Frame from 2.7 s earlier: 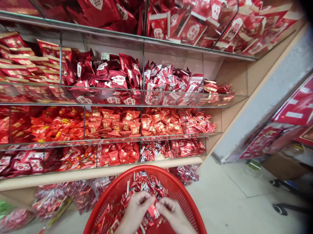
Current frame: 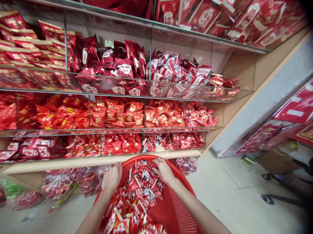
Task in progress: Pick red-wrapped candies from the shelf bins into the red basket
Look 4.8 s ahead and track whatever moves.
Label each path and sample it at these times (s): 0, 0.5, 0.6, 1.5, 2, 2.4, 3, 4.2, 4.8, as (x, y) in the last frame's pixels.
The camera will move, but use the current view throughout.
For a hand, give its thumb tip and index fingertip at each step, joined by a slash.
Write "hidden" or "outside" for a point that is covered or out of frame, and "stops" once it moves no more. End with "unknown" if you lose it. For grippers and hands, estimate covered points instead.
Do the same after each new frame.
red plastic basket: (146, 208) (148, 204) (148, 203) (152, 191) (154, 191) (153, 196) (152, 195) (151, 193) (153, 188)
red-wrapped candy: (154, 166) (157, 165) (159, 164) (180, 152) (190, 139) hidden hidden hidden hidden
right hand: (154, 167)/(152, 161) (158, 161)/(155, 160) (160, 159)/(158, 160) (186, 153)/(185, 155) (192, 141)/(190, 141) (186, 146)/(190, 144) (190, 144)/(193, 143) (189, 144)/(192, 139) (188, 144)/(190, 136)

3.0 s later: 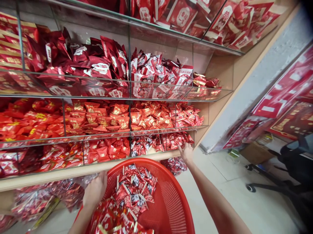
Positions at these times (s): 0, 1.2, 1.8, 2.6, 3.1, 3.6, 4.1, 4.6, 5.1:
red plastic basket: (137, 208) (137, 205) (140, 198) (140, 198) (141, 199) (141, 198) (141, 199) (137, 207) (134, 210)
right hand: (179, 144)/(183, 143) (179, 144)/(181, 139) (177, 144)/(179, 137) (185, 144)/(190, 137) (185, 146)/(187, 145) (188, 148)/(189, 145) (183, 146)/(186, 143) (182, 146)/(187, 141) (142, 143)/(143, 145)

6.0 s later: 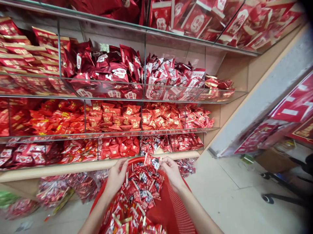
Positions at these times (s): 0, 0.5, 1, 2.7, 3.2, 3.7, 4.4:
red plastic basket: (144, 208) (144, 208) (144, 208) (145, 214) (144, 211) (145, 217) (145, 217)
red candy with cartoon print: (152, 161) (159, 172) (155, 171) (147, 149) hidden hidden hidden
red candy with cartoon print: hidden hidden hidden hidden (149, 144) (148, 195) (146, 222)
left hand: (127, 163)/(129, 161) (152, 168)/(151, 176) (148, 166)/(146, 176) (120, 173)/(119, 170) (119, 174)/(118, 171) (151, 200)/(150, 196) (141, 212)/(138, 222)
right hand: (161, 162)/(162, 165) (162, 180)/(162, 183) (160, 179)/(164, 185) (148, 148)/(148, 149) (150, 142)/(149, 145) (152, 189)/(152, 191) outside

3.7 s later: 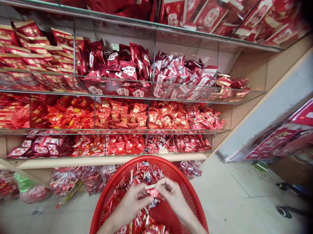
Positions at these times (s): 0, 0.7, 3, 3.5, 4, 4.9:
red plastic basket: (149, 208) (149, 208) (150, 200) (149, 205) (149, 210) (148, 213)
red candy with cartoon print: (153, 191) (150, 218) hidden hidden hidden hidden
left hand: (155, 196)/(154, 193) (145, 207)/(142, 216) (124, 167)/(123, 168) unknown
right hand: (156, 186)/(156, 188) outside/(150, 230) unknown

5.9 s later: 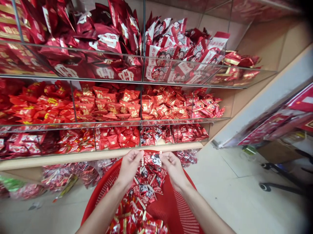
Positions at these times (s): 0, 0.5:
red candy with cartoon print: (152, 158) (126, 161)
left hand: (144, 151)/(142, 158) (122, 153)/(119, 156)
right hand: (160, 154)/(161, 159) (182, 167)/(182, 164)

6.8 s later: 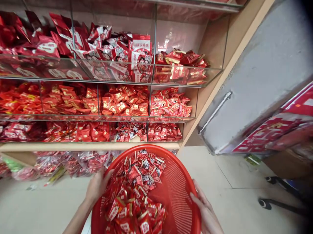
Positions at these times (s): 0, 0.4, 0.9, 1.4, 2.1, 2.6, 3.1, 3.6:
red plastic basket: (146, 198) (147, 205) (149, 189) (147, 198) (147, 201) (149, 176) (150, 158) (150, 154)
left hand: (112, 170)/(109, 174) (119, 165)/(115, 166) (133, 149)/(131, 151) (132, 150)/(130, 151) (118, 163)/(117, 168) unknown
right hand: (193, 190)/(193, 180) (186, 187)/(190, 176) unknown

